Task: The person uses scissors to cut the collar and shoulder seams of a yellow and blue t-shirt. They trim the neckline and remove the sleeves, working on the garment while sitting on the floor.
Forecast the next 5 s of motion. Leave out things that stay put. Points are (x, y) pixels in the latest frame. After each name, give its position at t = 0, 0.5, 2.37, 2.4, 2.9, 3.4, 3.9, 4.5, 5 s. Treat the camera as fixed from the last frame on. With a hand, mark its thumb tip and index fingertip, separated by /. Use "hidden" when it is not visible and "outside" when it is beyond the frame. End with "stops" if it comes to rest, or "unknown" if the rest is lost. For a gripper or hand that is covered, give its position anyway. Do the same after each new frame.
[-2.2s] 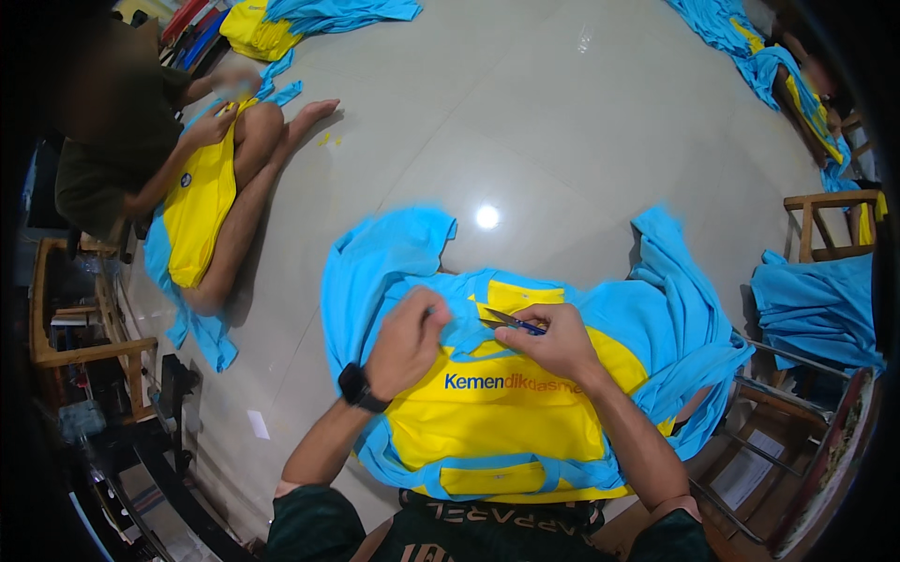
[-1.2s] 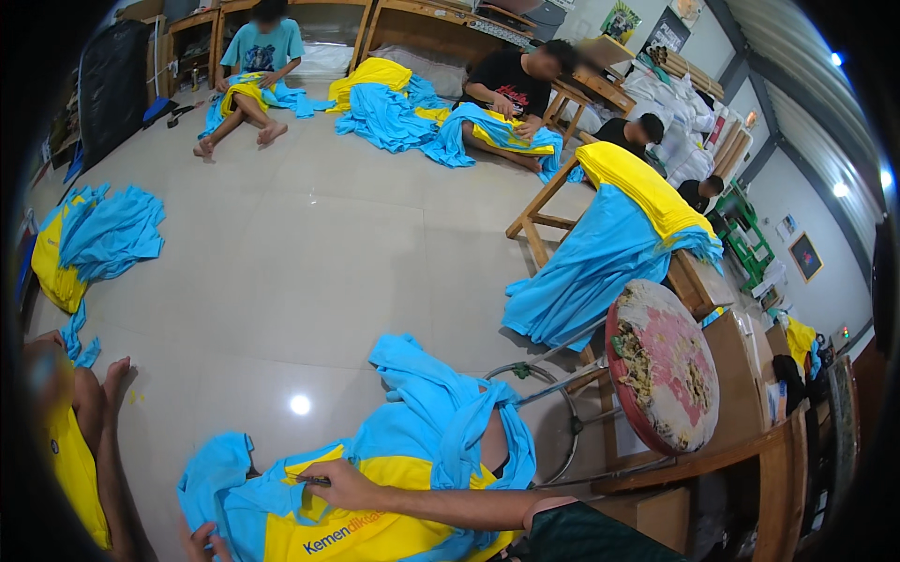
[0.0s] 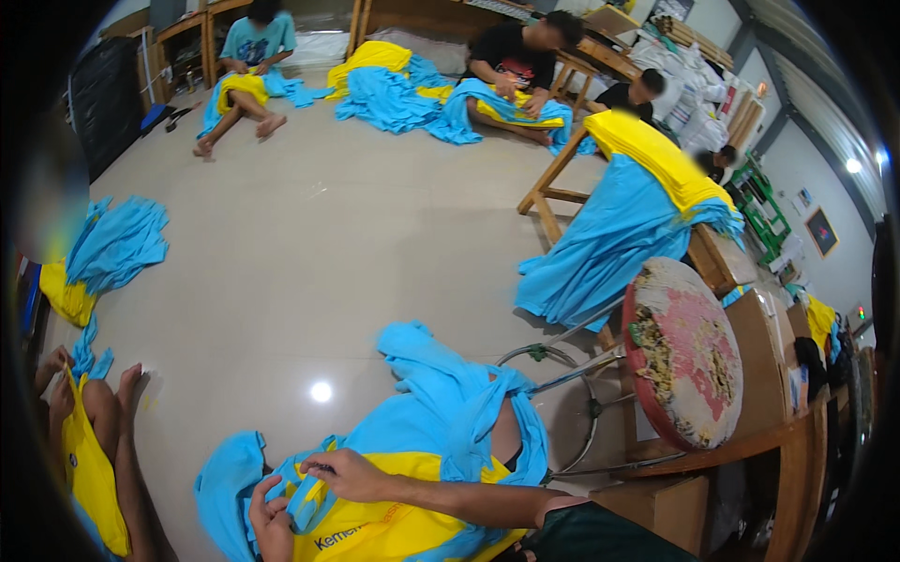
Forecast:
dark blue thread snips: (318, 468) (333, 461) (337, 461) (337, 461) (339, 472) (341, 485) (328, 480) (327, 477) (332, 470)
left hand: (288, 517)/(274, 479) (299, 505)/(292, 484) (316, 496)/(314, 499) (315, 495)/(313, 499) (301, 489)/(303, 492) (303, 490)/(309, 494) (302, 490)/(307, 491) (309, 492)/(309, 493) (296, 489)/(304, 496)
right hand: (312, 471)/(305, 469) (320, 475)/(316, 474) (325, 475)/(323, 471) (325, 475)/(323, 471) (333, 487)/(329, 468) (334, 499)/(333, 485) (323, 502)/(328, 491) (321, 498)/(328, 489) (321, 487)/(326, 473)

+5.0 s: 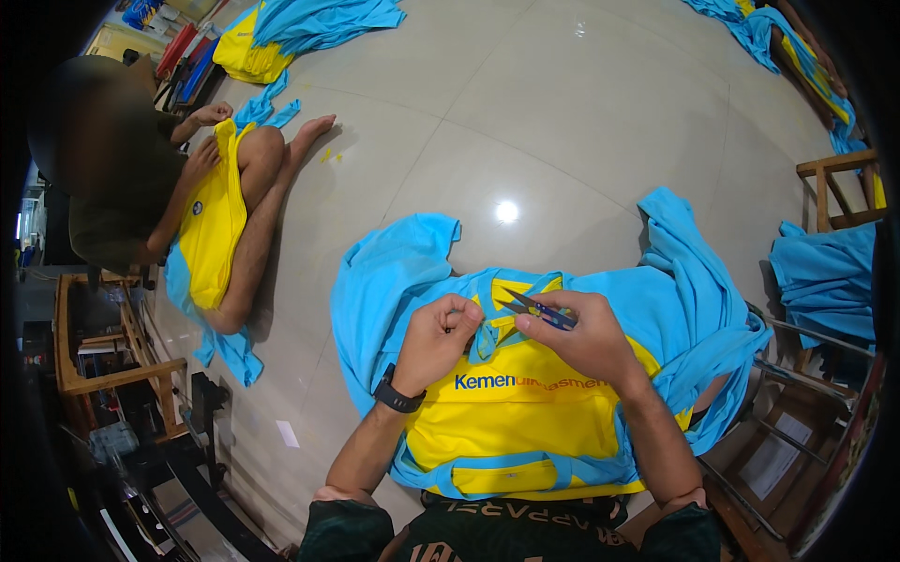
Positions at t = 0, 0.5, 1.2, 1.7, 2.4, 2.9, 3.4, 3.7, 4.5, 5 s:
dark blue thread snips: (541, 311) (526, 336) (522, 341) (595, 256) (598, 267) (619, 262) (623, 286) (643, 310) (652, 375) (694, 376)
yellow and blue shirt with lettering: (512, 386) (511, 387) (513, 387) (513, 386) (525, 384) (534, 390) (534, 391) (538, 394) (532, 416) (538, 431)
left hand: (478, 310)/(479, 320) (485, 316)/(484, 325) (489, 317)/(487, 326) (308, 371)/(317, 390) (538, 312)/(540, 274) (547, 291)/(561, 275) (541, 305)/(550, 287) (519, 335)/(541, 335) (431, 374)/(438, 373) (468, 429)/(464, 415)
right hand: (519, 326)/(528, 309) (520, 353)/(524, 335) (516, 360)/(526, 339) (580, 265)/(590, 256) (575, 288)/(576, 276) (600, 284)/(595, 287) (597, 320)/(600, 304) (616, 308)/(636, 291) (637, 376)/(636, 360) (692, 384)/(690, 373)

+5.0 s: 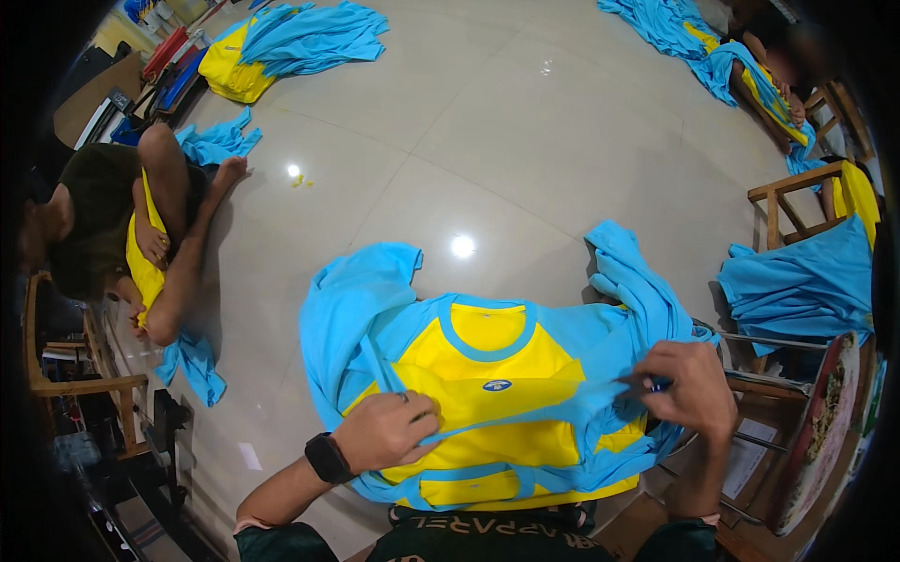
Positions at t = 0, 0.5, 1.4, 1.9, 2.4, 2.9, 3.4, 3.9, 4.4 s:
dark blue thread snips: (644, 382) (623, 467) (663, 361) (677, 297) (639, 298) (626, 300) (575, 309) (574, 308) (579, 303)
yellow and blue shirt with lettering: (499, 440) (499, 467) (529, 464) (490, 480) (499, 463) stops
yellow and blue shirt with round logo: (489, 371) (489, 371) (489, 371) (489, 371) (513, 383) stops
left hand: (432, 442)/(428, 428) (409, 434)/(411, 430) (559, 455)/(584, 397) (587, 489)/(614, 459) (516, 307)/(533, 293) (525, 305)/(539, 297) (533, 310)/(536, 296) (537, 314)/(541, 300) (535, 305)/(537, 311)
right hand: (643, 390)/(640, 380) (615, 482)/(627, 471) (728, 332)/(740, 309) (654, 296)/(666, 275) (620, 300)/(614, 315) (602, 311)/(603, 307) (553, 328)/(560, 320) (551, 325)/(556, 320) (561, 313)/(573, 295)

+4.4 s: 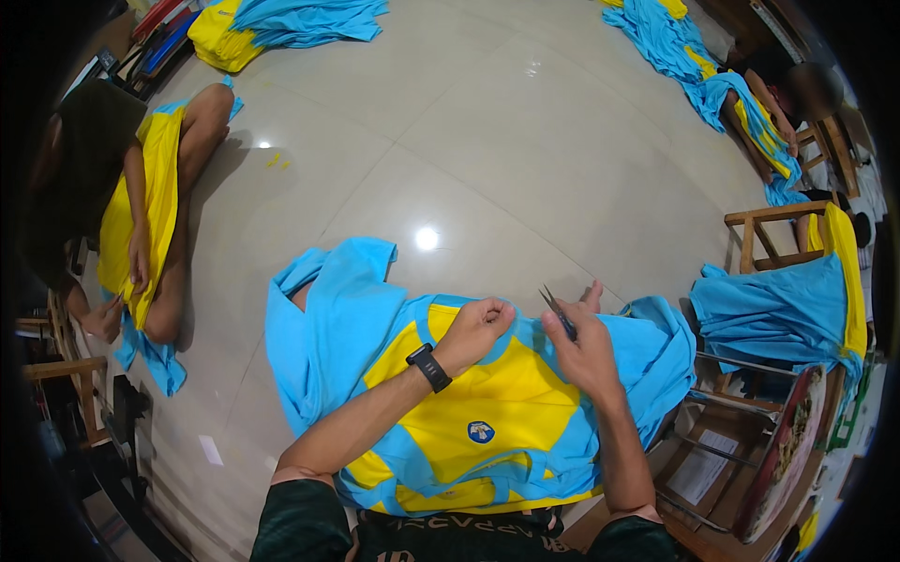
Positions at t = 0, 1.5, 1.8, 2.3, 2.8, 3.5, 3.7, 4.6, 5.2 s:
dark blue thread snips: (560, 313) (547, 316) (546, 313) (548, 307) (558, 315) (541, 341) (543, 341) (536, 330) (543, 318)
yellow and blue shirt with round logo: (485, 392) (480, 394) (480, 394) (480, 396) (480, 394) (475, 395) (473, 395) (479, 394) (470, 402)
left hand: (515, 311)/(514, 317) (503, 310)/(500, 309) (514, 329)/(517, 320) (520, 333)/(520, 325) (514, 323)/(515, 320) (510, 321)/(511, 321) (510, 321)/(511, 320) (474, 271)/(474, 277) (487, 207)/(486, 194)
right hand: (542, 322)/(553, 305) (533, 328)/(536, 330) (532, 324)/(538, 329) (538, 325)/(552, 330) (546, 318)/(555, 303) (534, 354)/(538, 339) (534, 350)/(540, 338) (511, 339)/(524, 325) (525, 326)/(528, 318)

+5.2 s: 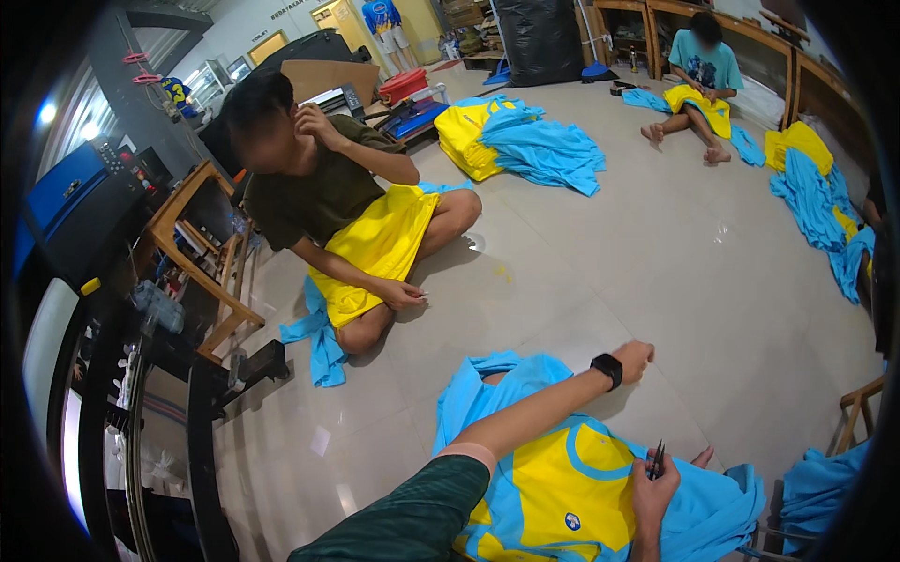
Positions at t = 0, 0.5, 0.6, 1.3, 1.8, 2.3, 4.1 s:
left hand: (648, 366)/(651, 355) (635, 458)/(652, 443) (633, 462)/(650, 446) (634, 439)/(648, 437) (638, 460)/(642, 457) (644, 446)/(644, 444) (638, 457)/(638, 457)
right hand: (641, 462)/(646, 458) (649, 464)/(651, 460) (643, 466)/(648, 462) (657, 460)/(658, 475) (657, 458)/(658, 475) (658, 457)/(656, 476) (651, 460)/(654, 460)

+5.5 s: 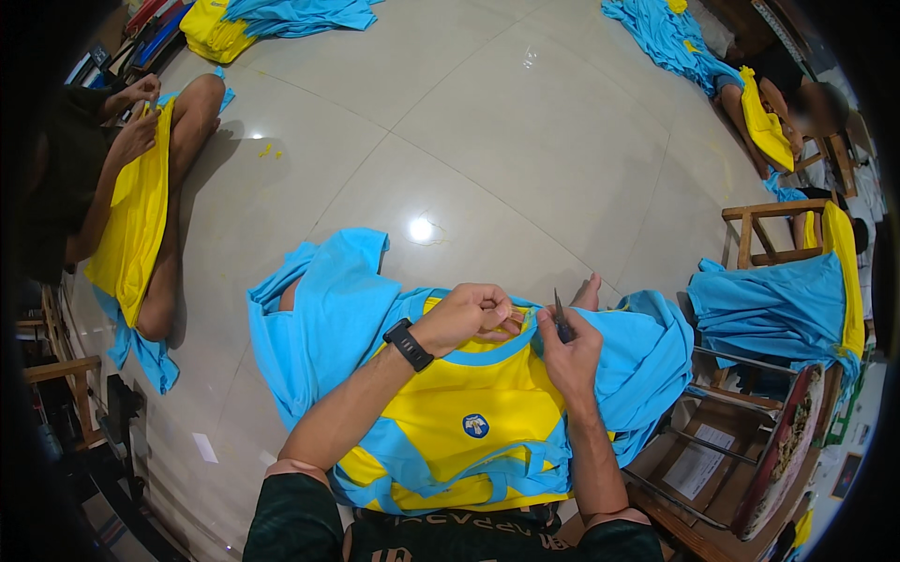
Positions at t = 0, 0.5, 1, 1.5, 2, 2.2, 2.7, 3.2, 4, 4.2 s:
dark blue thread snips: (561, 319) (560, 318) (557, 316) (552, 316) (525, 322) (522, 321) (524, 317) (526, 325) (508, 308) (517, 303)
left hand: (512, 305)/(513, 315) (525, 316)/(522, 314) (511, 300)/(512, 302) (499, 298)/(497, 296) (497, 300)/(498, 296) (498, 302)/(499, 298) (498, 302)/(499, 298) (497, 299)/(500, 295) (463, 256)/(465, 254) (461, 246)/(461, 244)
right hand: (541, 314)/(543, 312) (538, 314)/(541, 313) (538, 316)/(540, 314) (541, 328)/(554, 307) (520, 329)/(530, 323) (517, 328)/(528, 325) (517, 325)/(529, 322) (522, 335)/(531, 330) (501, 313)/(516, 312) (508, 319)/(518, 315)

